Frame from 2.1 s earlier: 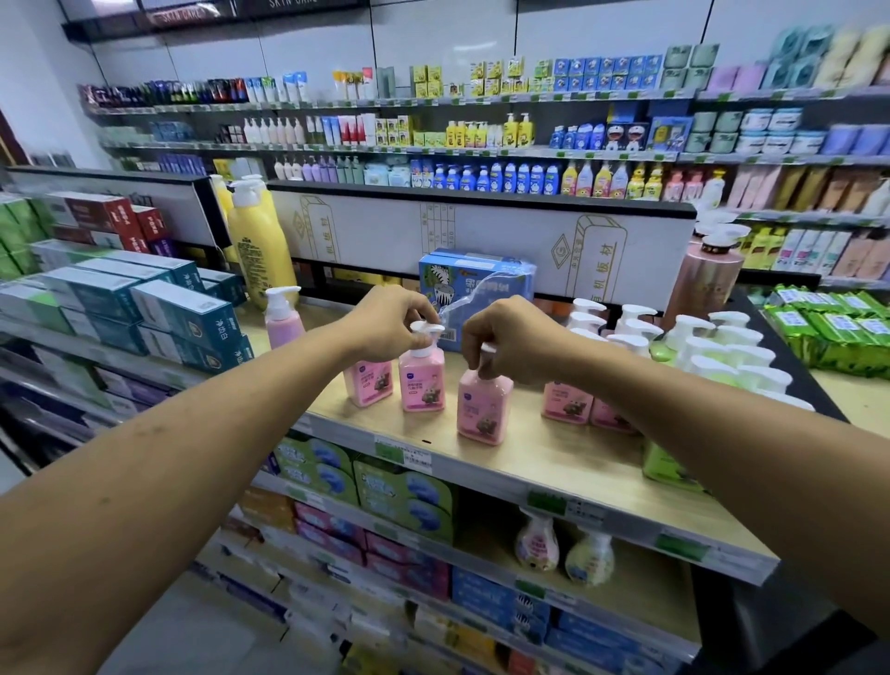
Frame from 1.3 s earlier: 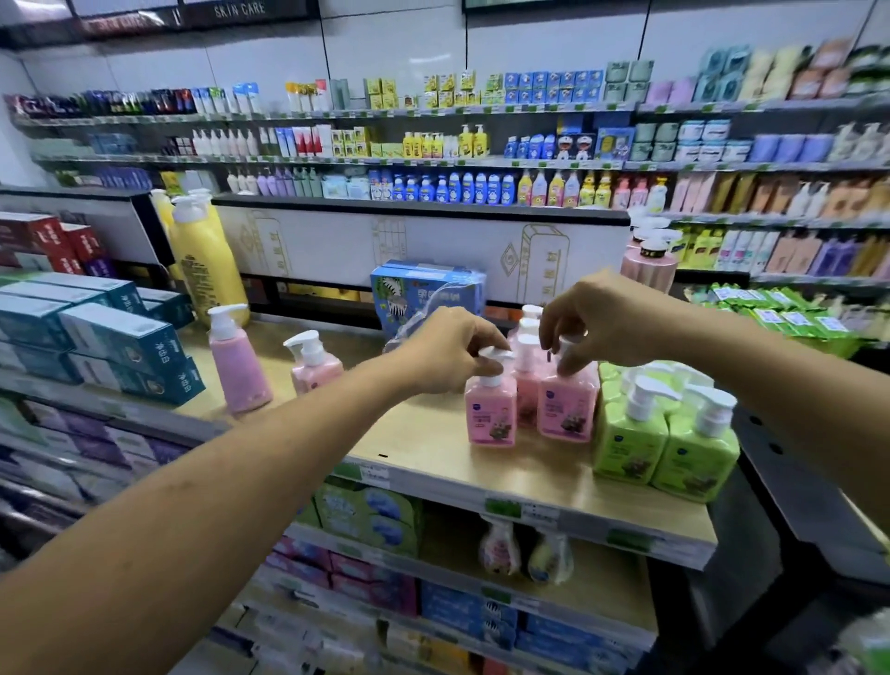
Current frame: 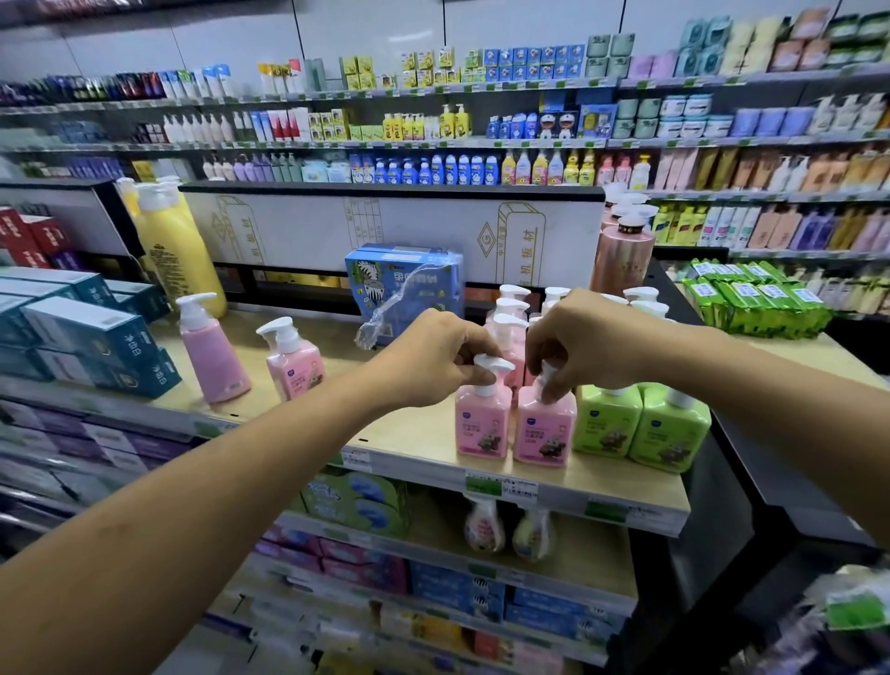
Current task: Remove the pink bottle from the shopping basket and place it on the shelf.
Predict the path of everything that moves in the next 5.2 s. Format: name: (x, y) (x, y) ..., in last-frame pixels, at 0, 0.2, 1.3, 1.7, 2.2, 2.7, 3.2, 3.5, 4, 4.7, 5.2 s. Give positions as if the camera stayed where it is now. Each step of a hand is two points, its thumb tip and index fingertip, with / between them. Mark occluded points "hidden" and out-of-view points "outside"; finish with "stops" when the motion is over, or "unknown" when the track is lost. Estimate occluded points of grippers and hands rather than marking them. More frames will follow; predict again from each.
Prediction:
square pink pump bottle: (483, 419) (495, 404) stops
square pink pump bottle: (295, 369) (295, 369) (295, 369) (295, 369) (295, 369) (295, 369) (295, 369) (295, 369) (295, 369) (299, 367) (428, 287)
left hand: (494, 378)/(499, 351) (506, 369)/(511, 341) (504, 321)/(510, 310) (510, 325)/(509, 313) (513, 332)/(511, 325) (509, 317)/(513, 298) (495, 321)/(517, 294) (519, 291)/(522, 272) (519, 298)/(519, 294) (297, 349)/(305, 333) (428, 245)/(425, 241)
right hand: (539, 405)/(532, 375) (545, 391)/(539, 363) (536, 334)/(543, 323) (538, 339)/(555, 331) (537, 343)/(563, 343) (545, 318)/(546, 308) (546, 292)/(546, 287) (541, 298)/(539, 292) (549, 301)/(539, 304) (457, 276)/(459, 278) (514, 267)/(511, 271)

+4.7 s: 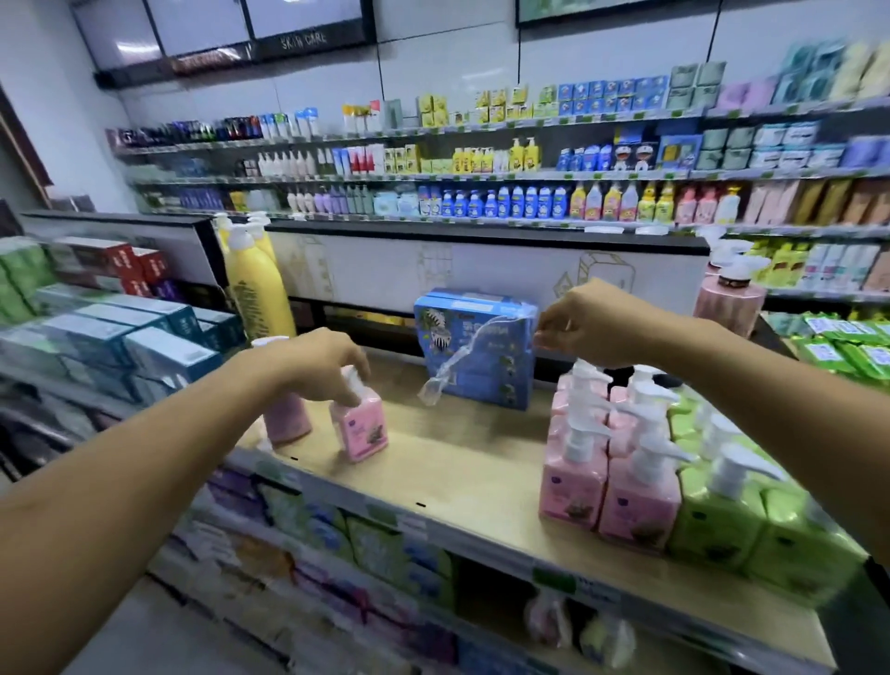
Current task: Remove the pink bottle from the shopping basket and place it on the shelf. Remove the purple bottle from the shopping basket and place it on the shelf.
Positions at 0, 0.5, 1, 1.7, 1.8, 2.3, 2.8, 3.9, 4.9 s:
square pink pump bottle: (360, 422) (503, 350) (634, 299) (617, 347) (611, 351) (599, 364) hidden hidden hidden
left hand: (359, 399)/(368, 380) (503, 301)/(500, 295) (621, 271)/(635, 259) (608, 330)/(625, 323) (598, 336)/(617, 328) (595, 326)/(598, 348) (566, 329)/(580, 329) outside outside
right hand: (533, 334)/(534, 335) (598, 327)/(594, 330) (651, 329)/(644, 318) (645, 356)/(637, 356) (646, 355)/(636, 356) (647, 356)/(636, 356) (572, 333)/(573, 334) outside outside

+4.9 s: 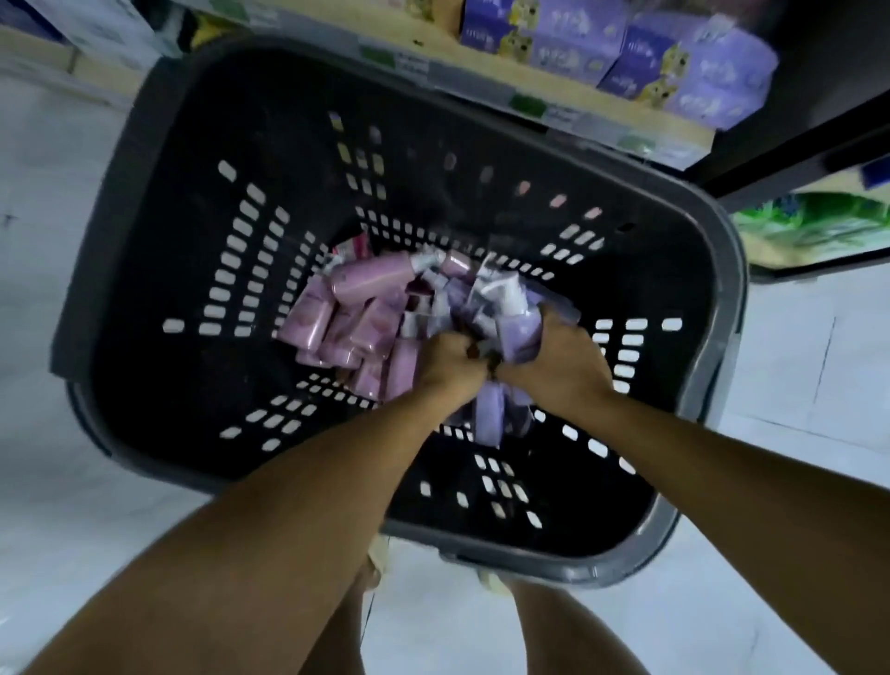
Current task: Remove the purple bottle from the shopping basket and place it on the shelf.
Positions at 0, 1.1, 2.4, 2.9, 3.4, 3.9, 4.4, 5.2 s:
purple pump bottle: hidden hidden hidden (583, 301) (451, 341) (467, 297) hidden hidden
purple pump bottle: hidden hidden hidden hidden (523, 303) (545, 293) hidden hidden

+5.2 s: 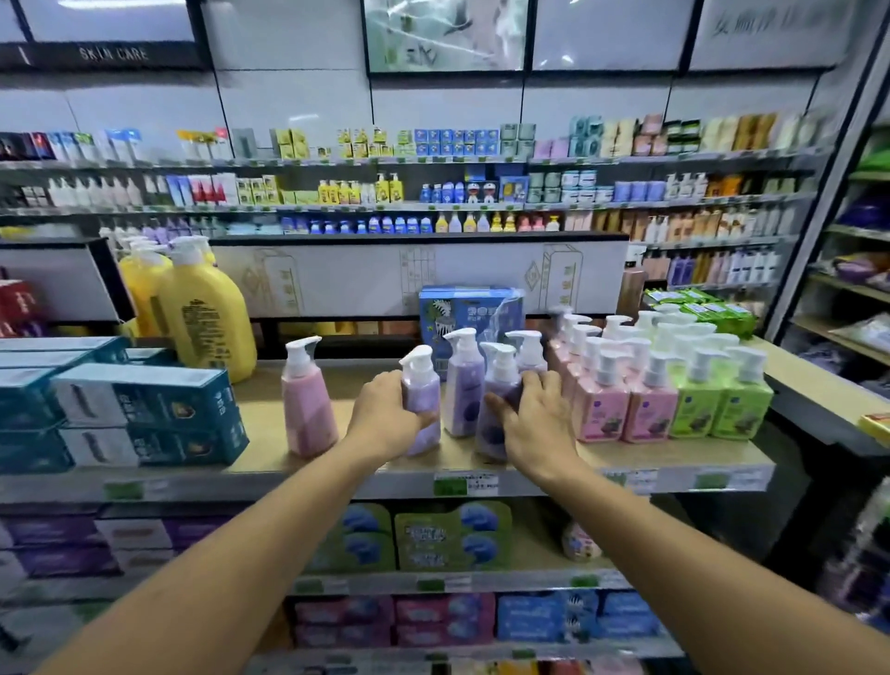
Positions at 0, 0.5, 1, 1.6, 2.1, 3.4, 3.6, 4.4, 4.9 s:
purple pump bottle: outside outside outside outside outside (348, 441) (370, 419) (365, 362) (400, 366)
purple pump bottle: hidden hidden hidden outside outside (505, 407) (554, 410) stops
left hand: (431, 414)/(419, 398) (424, 423)/(397, 380) outside outside outside (351, 361)/(345, 348) (376, 354)/(368, 347) (364, 295)/(357, 288) (414, 319)/(412, 315)
right hand: (490, 390)/(512, 386) (496, 417)/(523, 389) outside outside outside (480, 375)/(516, 375) (526, 375)/(553, 369) (543, 386)/(561, 391) (544, 385)/(555, 388)

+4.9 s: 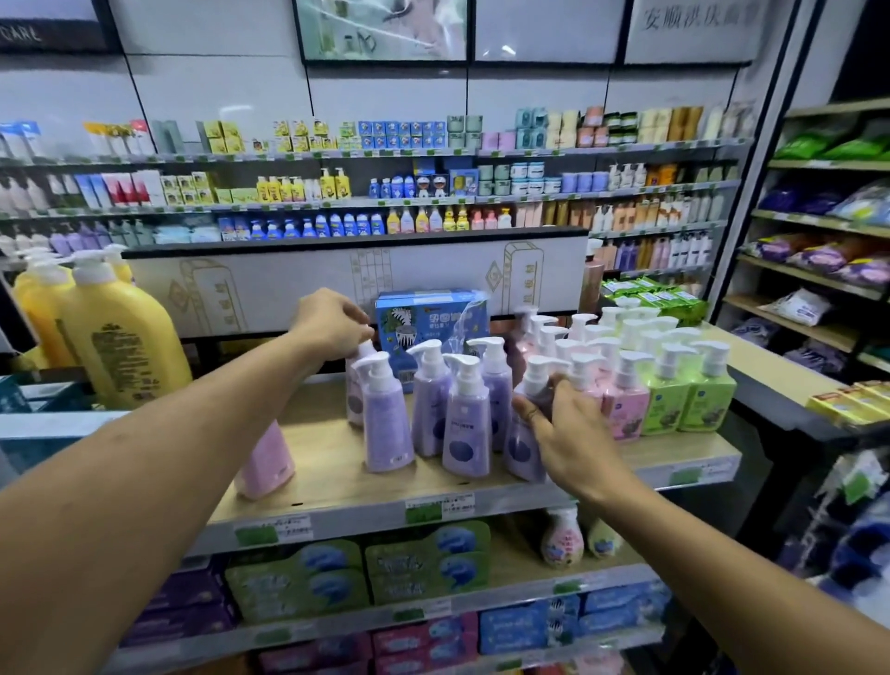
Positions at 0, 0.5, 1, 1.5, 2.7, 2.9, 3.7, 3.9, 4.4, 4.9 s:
purple pump bottle: outside outside outside outside outside outside (310, 456) (306, 455) (312, 437) hidden
purple pump bottle: outside outside outside outside outside outside (421, 456) (406, 444) (406, 437) hidden
left hand: (373, 332)/(370, 328) (363, 330)/(356, 317) outside outside outside outside (310, 437)/(322, 415) (316, 429)/(337, 403) (313, 413)/(324, 385) outside
right hand: (518, 397)/(529, 399) (517, 422)/(538, 398) outside outside outside outside/(620, 640) (397, 427)/(426, 395) (385, 416)/(414, 389) (402, 435)/(435, 387) outside

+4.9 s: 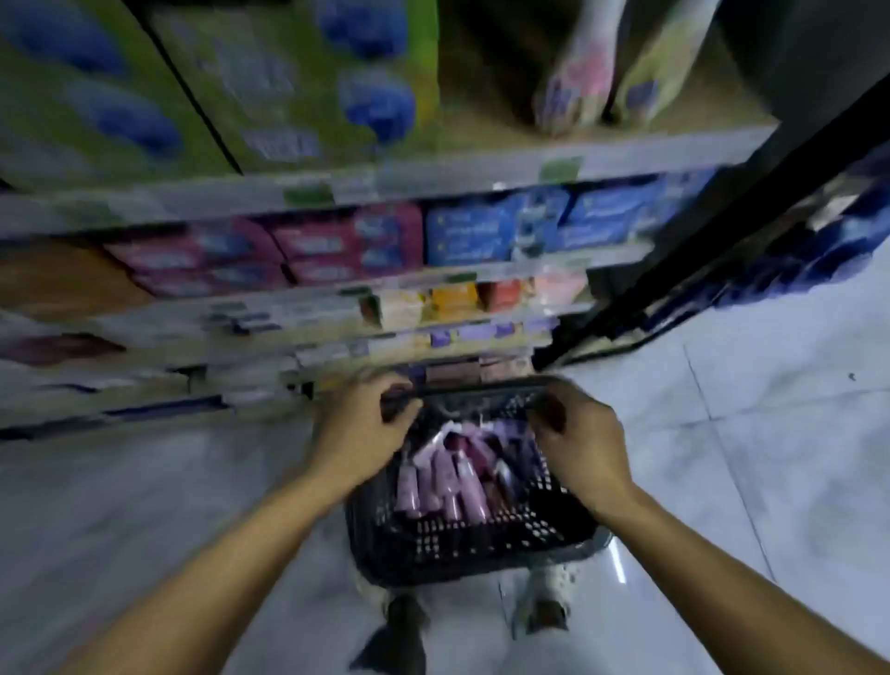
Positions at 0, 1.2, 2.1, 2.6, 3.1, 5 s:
purple pump bottle: hidden (511, 497) (476, 383) hidden hidden hidden
purple pump bottle: hidden (530, 454) (573, 358) outside outside hidden
left hand: (421, 403)/(414, 392) (503, 483)/(497, 489) (445, 325)/(454, 326) unknown
right hand: (534, 420)/(534, 407) (517, 473)/(537, 457) (554, 411)/(545, 368) unknown

